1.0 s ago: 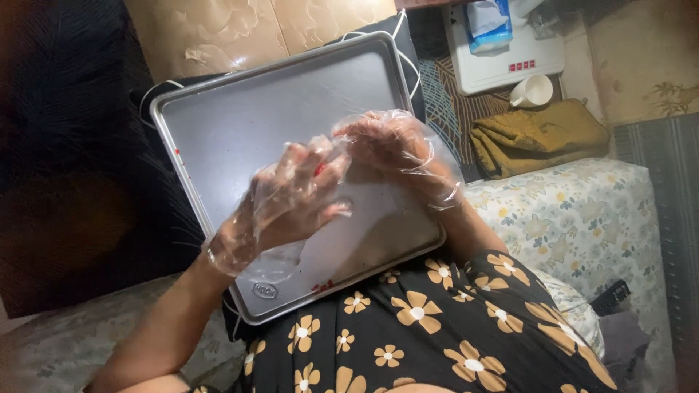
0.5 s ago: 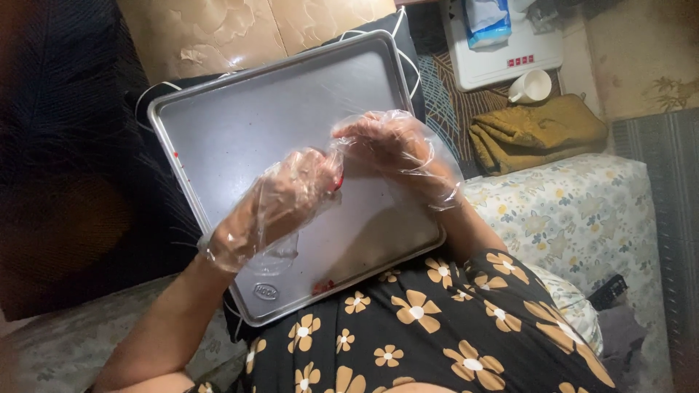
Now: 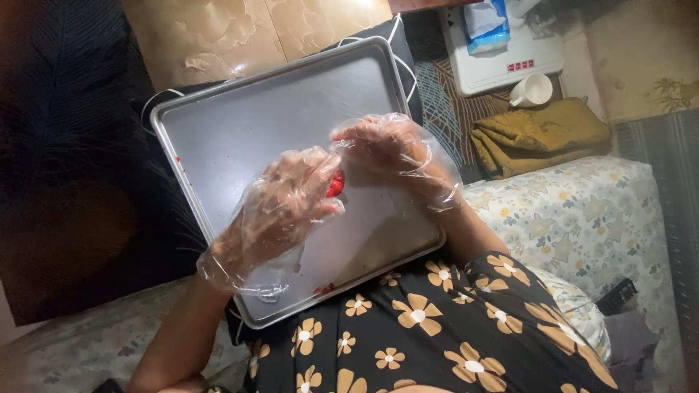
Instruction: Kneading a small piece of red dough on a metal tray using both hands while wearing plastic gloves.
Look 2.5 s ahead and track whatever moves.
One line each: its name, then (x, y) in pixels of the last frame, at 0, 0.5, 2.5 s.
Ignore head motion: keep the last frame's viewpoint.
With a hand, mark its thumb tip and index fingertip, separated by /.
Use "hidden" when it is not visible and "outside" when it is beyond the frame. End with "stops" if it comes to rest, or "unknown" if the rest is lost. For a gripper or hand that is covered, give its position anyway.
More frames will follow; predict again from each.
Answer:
red dough: (333, 183) hidden (303, 166)
left hand: (342, 208)/(337, 161) (346, 176)/(342, 171) (303, 192)/(285, 154)
right hand: (374, 151)/(344, 140) (362, 151)/(341, 135) (340, 148)/(331, 135)

